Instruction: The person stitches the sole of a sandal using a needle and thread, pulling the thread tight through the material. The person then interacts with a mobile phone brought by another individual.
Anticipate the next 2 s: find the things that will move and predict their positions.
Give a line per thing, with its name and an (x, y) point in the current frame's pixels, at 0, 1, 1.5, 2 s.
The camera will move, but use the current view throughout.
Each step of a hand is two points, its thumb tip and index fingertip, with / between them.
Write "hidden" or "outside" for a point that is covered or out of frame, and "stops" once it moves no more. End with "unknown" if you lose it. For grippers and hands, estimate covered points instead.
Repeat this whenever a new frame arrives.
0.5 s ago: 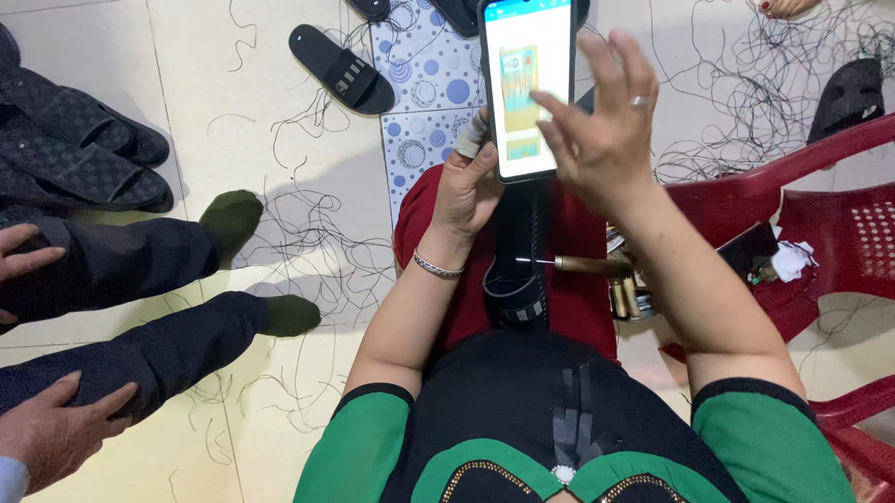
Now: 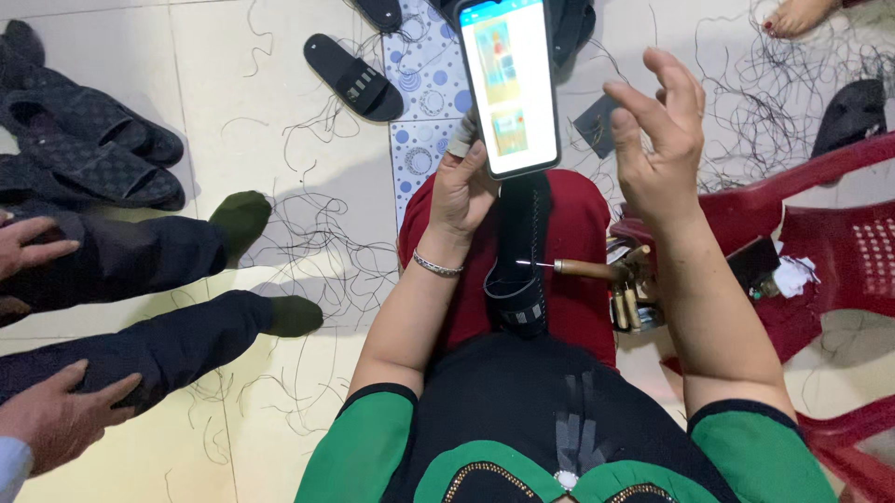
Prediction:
black smartphone with lit screen: (509, 84) (403, 114) (404, 118) (328, 52)
left hand: (482, 148)/(479, 112) (385, 187)/(379, 142) (385, 197)/(400, 120) (339, 183)/(344, 175)
right hand: (619, 111)/(606, 89) (474, 106)/(431, 103) (503, 139)/(465, 123) (562, 203)/(548, 178)

